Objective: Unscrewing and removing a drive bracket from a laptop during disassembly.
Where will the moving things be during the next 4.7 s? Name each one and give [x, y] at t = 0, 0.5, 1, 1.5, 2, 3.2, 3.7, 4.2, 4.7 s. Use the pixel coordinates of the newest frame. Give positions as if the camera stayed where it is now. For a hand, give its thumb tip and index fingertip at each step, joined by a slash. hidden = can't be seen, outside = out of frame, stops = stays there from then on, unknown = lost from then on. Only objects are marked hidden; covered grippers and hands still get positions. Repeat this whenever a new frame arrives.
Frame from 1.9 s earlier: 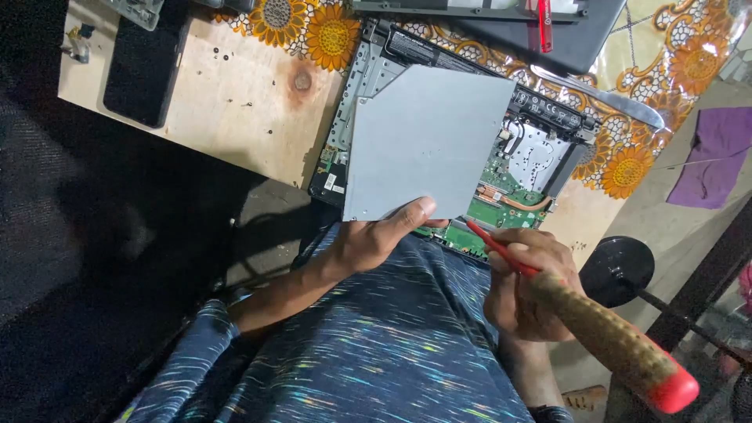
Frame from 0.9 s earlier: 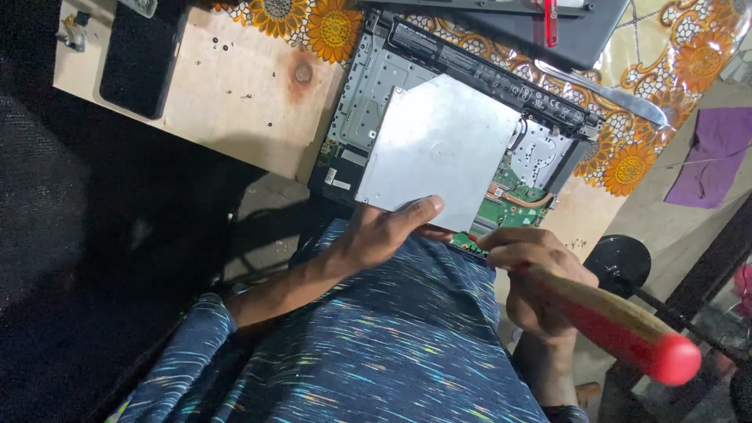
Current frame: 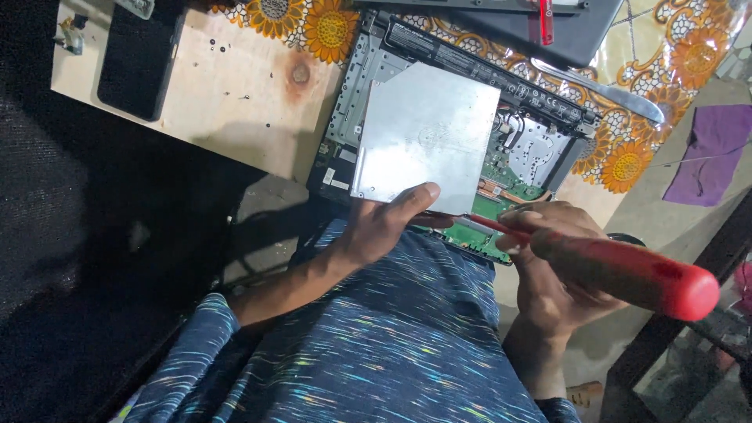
silver laptop optical drive: [424, 140] [425, 131] [421, 125] [422, 122] [421, 123] [399, 118] [417, 113] [430, 120] [430, 119]
red and tan screwdriver: [552, 246] [561, 245] [554, 254] [559, 245] [560, 237] [573, 238] [541, 176] [539, 173] [548, 172]
left hand: [432, 191]/[443, 182] [439, 191]/[441, 200] [448, 208]/[445, 178] [439, 212]/[452, 197] [444, 214]/[450, 191] [435, 182]/[422, 137] [458, 156]/[461, 144] [465, 157]/[466, 142] [464, 157]/[465, 141]
right hand: [509, 237]/[532, 224] [500, 222]/[518, 216] [496, 226]/[512, 214] [504, 214]/[521, 206] [507, 213]/[532, 201] [504, 215]/[530, 200] [485, 170]/[505, 157] [486, 167]/[503, 156] [492, 166]/[511, 157]

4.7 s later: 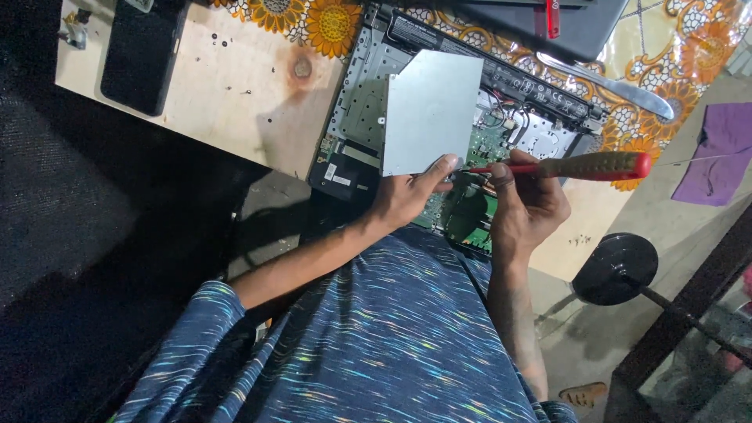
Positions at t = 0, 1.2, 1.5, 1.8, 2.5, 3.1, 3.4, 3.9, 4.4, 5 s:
silver laptop optical drive: [430, 114] [435, 109] [423, 104] [428, 123] [447, 179] [446, 226] [440, 231] [437, 236] [426, 245] [422, 252]
red and tan screwdriver: [550, 168] [564, 175] [577, 179] [603, 215] [690, 290] [646, 289] [640, 287] [630, 283] [582, 261] [561, 284]
left hand: [464, 153]/[466, 136] [468, 149]/[473, 140] [457, 162]/[458, 161] [444, 177]/[446, 191] [437, 223]/[427, 205] [430, 236]/[444, 218] [422, 241]/[446, 213] [419, 244]/[443, 215] [418, 265]/[434, 214] [412, 262]/[427, 222]
right hand: [493, 162]/[512, 152] [504, 168]/[522, 158] [518, 169]/[537, 160] [532, 188]/[552, 181] [614, 261]/[623, 252] [575, 243]/[585, 236] [575, 234]/[581, 236] [562, 235]/[571, 232] [522, 230]/[534, 257] [513, 258]/[502, 250]

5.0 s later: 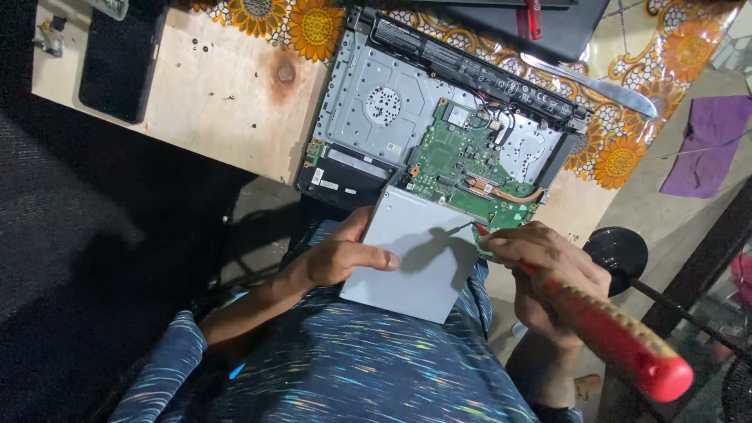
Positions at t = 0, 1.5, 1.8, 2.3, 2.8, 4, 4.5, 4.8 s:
silver laptop optical drive: [411, 255] [404, 215] [404, 215] [404, 212] [404, 211] [417, 173] [433, 186] [437, 175]
red and tan screwdriver: [549, 286] [516, 199] [515, 197] [518, 189] [524, 201] [557, 174] [560, 177] [575, 178]
left hand: [402, 265]/[416, 225] [411, 227]/[412, 204] [411, 229]/[413, 205] [408, 225]/[408, 210] [414, 229]/[410, 208] [370, 151]/[382, 147] [397, 162]/[413, 161] [408, 158]/[419, 154]
right hand: [502, 261]/[490, 253] [478, 193]/[500, 192] [477, 186]/[496, 185] [467, 183]/[485, 179] [473, 191]/[498, 167] [502, 179]/[528, 163] [504, 182]/[530, 165] [524, 177]/[550, 166]

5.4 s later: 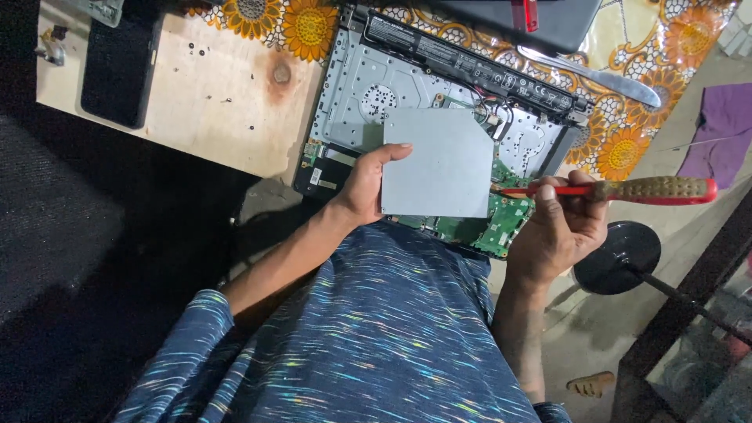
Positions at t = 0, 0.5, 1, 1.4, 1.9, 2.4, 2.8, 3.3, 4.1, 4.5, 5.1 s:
silver laptop optical drive: [437, 162] [441, 159] [440, 190] [444, 208] [445, 221] [449, 229] [443, 227] [441, 228] [450, 267] [436, 282] [425, 288]
red and tan screwdriver: [600, 192] [548, 203] [531, 204] [500, 223] [479, 223] [493, 237] [490, 232] [544, 220] [549, 238] [642, 320] [606, 328]
left hand: [413, 148]/[425, 149] [356, 119]/[429, 88] [389, 172]/[445, 156] [410, 223]/[452, 199] [418, 230]/[476, 184] [415, 253]/[473, 189] [409, 245]/[483, 186] [377, 161]/[417, 236] [377, 274]/[470, 252] [421, 296]/[463, 276] [418, 301]/[459, 280]
right hand: [545, 184]/[577, 177] [496, 205]/[513, 185] [464, 214]/[509, 172] [431, 252]/[497, 180] [401, 272]/[490, 178] [407, 273]/[503, 212] [409, 278]/[498, 206] [502, 231]/[535, 206] [517, 274]/[549, 211] [644, 334]/[689, 288] [657, 347]/[584, 298]

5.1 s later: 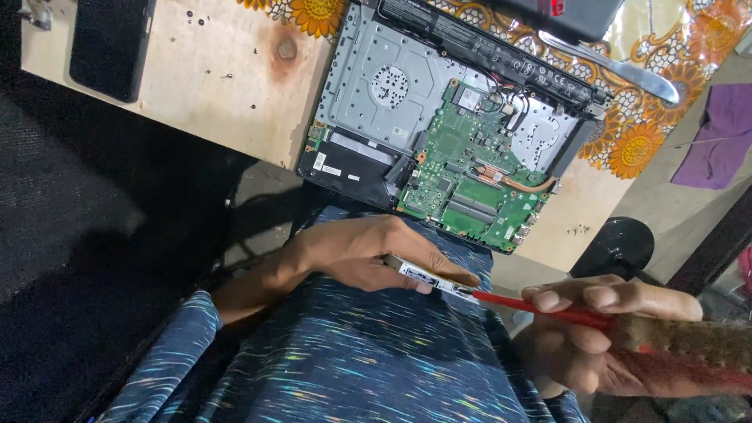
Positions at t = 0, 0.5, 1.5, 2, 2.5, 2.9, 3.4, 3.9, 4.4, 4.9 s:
silver laptop optical drive: [437, 283] [439, 280] [451, 260] [451, 254] [451, 248] [451, 256] [445, 255] [442, 254] [445, 250] [421, 237]
red and tan screwdriver: [627, 331] [616, 321] [599, 246] [601, 186] [593, 169] [585, 179] [602, 220] [569, 188] [573, 163] [528, 164]
left hand: [428, 296]/[473, 276] [432, 293]/[470, 271] [444, 266]/[470, 252] [445, 258]/[472, 241] [444, 247]/[469, 227] [447, 256]/[470, 238] [443, 258]/[466, 241] [441, 251]/[463, 234] [441, 248]/[460, 229] [423, 224]/[437, 203]
right hand: [681, 353]/[605, 299] [624, 333]/[583, 288] [694, 256]/[636, 208] [666, 166]/[698, 120] [614, 170]/[714, 131] [653, 160]/[740, 77] [690, 224]/[694, 190] [644, 170]/[703, 104] [641, 144]/[673, 96] [597, 152]/[642, 110]

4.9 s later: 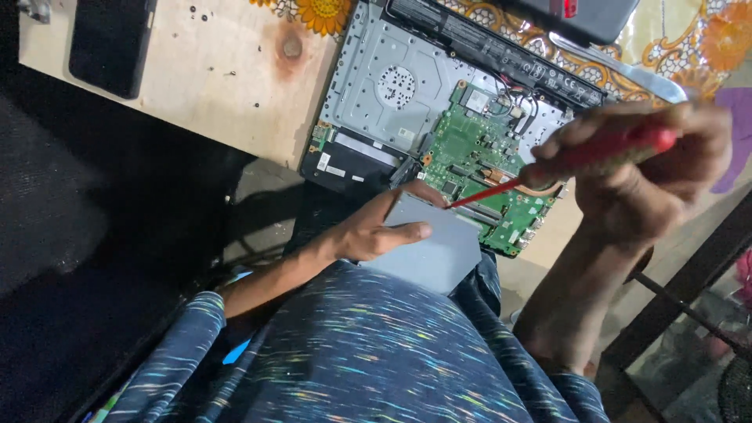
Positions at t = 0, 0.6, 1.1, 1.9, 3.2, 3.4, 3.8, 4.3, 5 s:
silver laptop optical drive: [425, 243] [447, 259] [445, 258] [448, 254] [444, 253] stops
red and tan screwdriver: [537, 174] [566, 167] [589, 186] [575, 167] [575, 171] [577, 173] [575, 173] [583, 164] [581, 150]
left hand: [428, 230]/[442, 209] [443, 257]/[460, 239] [442, 257]/[461, 237] [445, 252]/[464, 230] [445, 250]/[467, 222] [443, 248]/[464, 220] [442, 250]/[465, 221] [444, 246]/[464, 220] [444, 242]/[467, 217]
right hand: [609, 164]/[657, 124] [649, 138]/[705, 53] [736, 126]/[707, 92] [529, 203]/[573, 118] [511, 206]/[552, 140] [530, 214]/[552, 142] [522, 214]/[534, 166] [513, 212]/[522, 156] [505, 205]/[520, 159]

